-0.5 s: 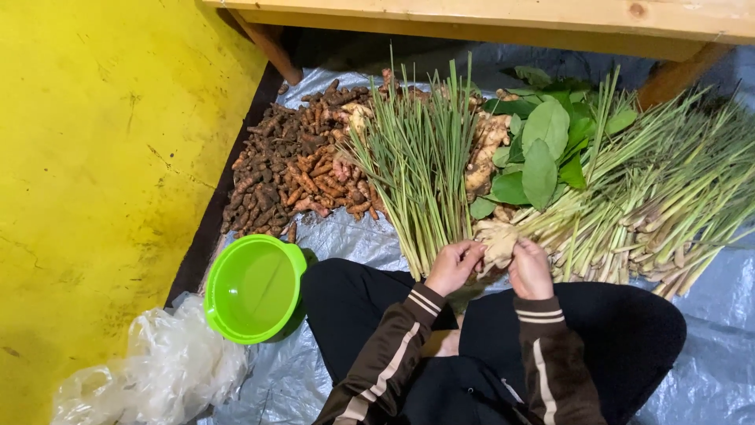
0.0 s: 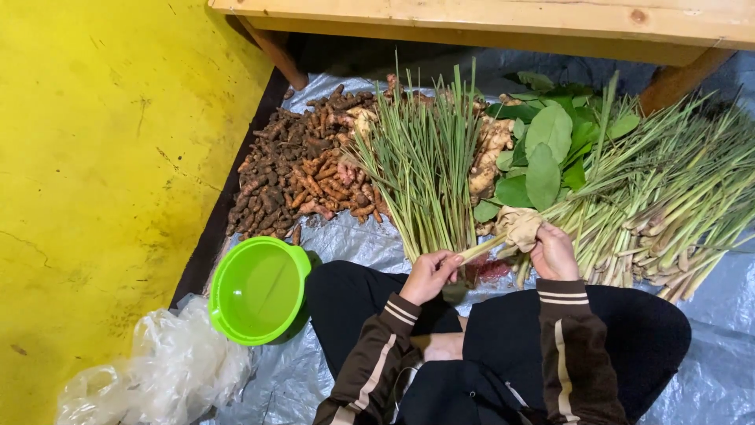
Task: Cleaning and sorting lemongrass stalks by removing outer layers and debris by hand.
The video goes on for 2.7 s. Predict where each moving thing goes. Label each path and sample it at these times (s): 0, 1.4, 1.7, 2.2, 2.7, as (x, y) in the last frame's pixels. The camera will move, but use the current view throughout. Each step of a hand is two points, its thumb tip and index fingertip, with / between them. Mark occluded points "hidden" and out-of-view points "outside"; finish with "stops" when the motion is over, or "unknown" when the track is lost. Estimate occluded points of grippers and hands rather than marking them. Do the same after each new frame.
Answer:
lemongrass stalk: (550, 211) (530, 199) (535, 205) (539, 201) (518, 197)
crumpled beige wiping cloth: (519, 228) (470, 263) (514, 231) (523, 223) (530, 243)
left hand: (457, 259)/(463, 265) (458, 260)/(448, 250) (458, 268)/(456, 253) (475, 280)/(476, 264) (458, 258)/(465, 249)
right hand: (534, 224)/(531, 216) (469, 264)/(465, 254) (527, 228)/(521, 219) (531, 214)/(524, 209) (540, 225)/(525, 224)

